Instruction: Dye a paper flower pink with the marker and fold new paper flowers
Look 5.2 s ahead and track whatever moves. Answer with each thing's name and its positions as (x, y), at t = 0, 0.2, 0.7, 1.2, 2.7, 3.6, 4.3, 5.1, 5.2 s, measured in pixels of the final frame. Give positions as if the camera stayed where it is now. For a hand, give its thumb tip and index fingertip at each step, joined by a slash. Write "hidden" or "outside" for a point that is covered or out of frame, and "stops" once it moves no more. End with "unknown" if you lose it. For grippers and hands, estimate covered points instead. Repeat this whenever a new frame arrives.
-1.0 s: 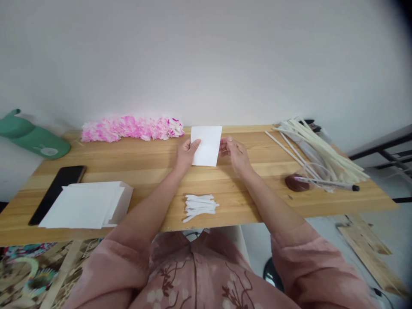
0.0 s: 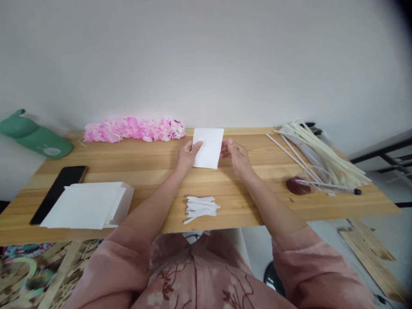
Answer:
right hand: (229, 139)/(219, 145) (229, 139)/(219, 146) (230, 139)/(219, 146) (229, 139)/(218, 146) (220, 145)/(219, 149) stops

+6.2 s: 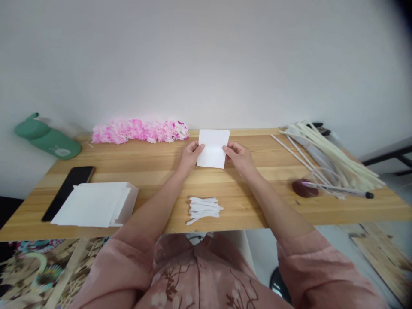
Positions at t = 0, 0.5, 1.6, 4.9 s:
white tissue paper sheet: (212, 149) (213, 149) (216, 164) hidden
right hand: (224, 147)/(223, 149) (225, 146)/(223, 147) (188, 135)/(184, 132) (145, 149)/(145, 147)

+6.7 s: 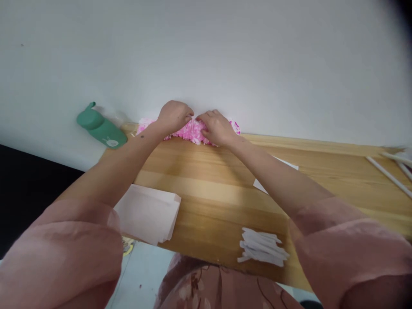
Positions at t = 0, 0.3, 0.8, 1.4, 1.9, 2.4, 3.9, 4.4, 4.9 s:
right hand: (204, 129)/(197, 122) (209, 129)/(201, 127) (211, 128)/(203, 127) (207, 128)/(200, 127) (240, 116)/(235, 113) (238, 140)/(238, 134) (234, 145)/(242, 139) (203, 151)/(201, 136) (203, 151)/(198, 146)

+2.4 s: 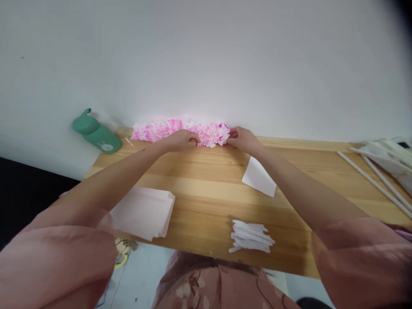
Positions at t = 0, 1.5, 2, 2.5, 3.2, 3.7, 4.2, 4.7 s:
left hand: (194, 144)/(199, 145) (176, 136)/(181, 136) (177, 145)/(187, 138) (174, 144)/(184, 139) (133, 145)/(138, 147) (136, 145)/(140, 147) (151, 145)/(156, 146) (209, 150)/(214, 152)
right hand: (227, 141)/(227, 135) (224, 145)/(230, 139) (195, 151)/(193, 138) (194, 151)/(190, 147) unknown

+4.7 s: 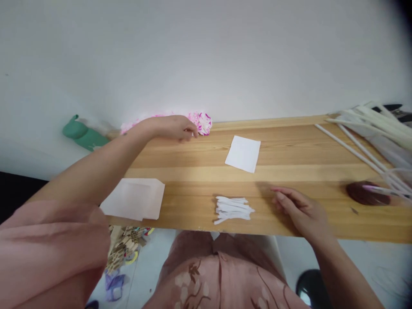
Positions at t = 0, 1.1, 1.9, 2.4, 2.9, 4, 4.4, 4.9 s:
white tissue paper sheet: (243, 154) (243, 154) (243, 154) (243, 154) (243, 154) (240, 151) (232, 142) (232, 143)
left hand: (188, 137)/(195, 139) (217, 136)/(218, 130) (210, 134)/(210, 129) (214, 135)/(216, 134) (220, 140)/(222, 141) unknown
right hand: (276, 194)/(270, 190) (275, 194)/(268, 190) (275, 194)/(267, 190) (280, 178)/(272, 173) (261, 145)/(261, 139) (254, 138)/(255, 125) (258, 133)/(244, 133) (243, 144)/(243, 150)

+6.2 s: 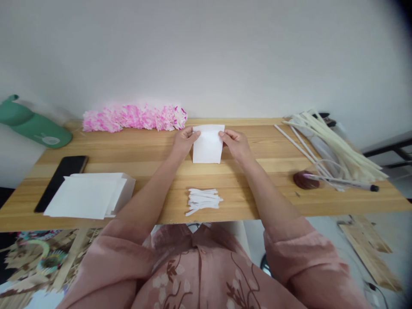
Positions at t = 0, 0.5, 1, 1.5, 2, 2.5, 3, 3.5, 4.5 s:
right hand: (220, 133)/(219, 140) (221, 132)/(218, 139) (221, 132)/(217, 136) (220, 133)/(217, 133) (221, 132)/(221, 131) (222, 133)/(221, 132) (222, 134)/(221, 134) (223, 134)/(222, 133) (220, 133)/(219, 130)

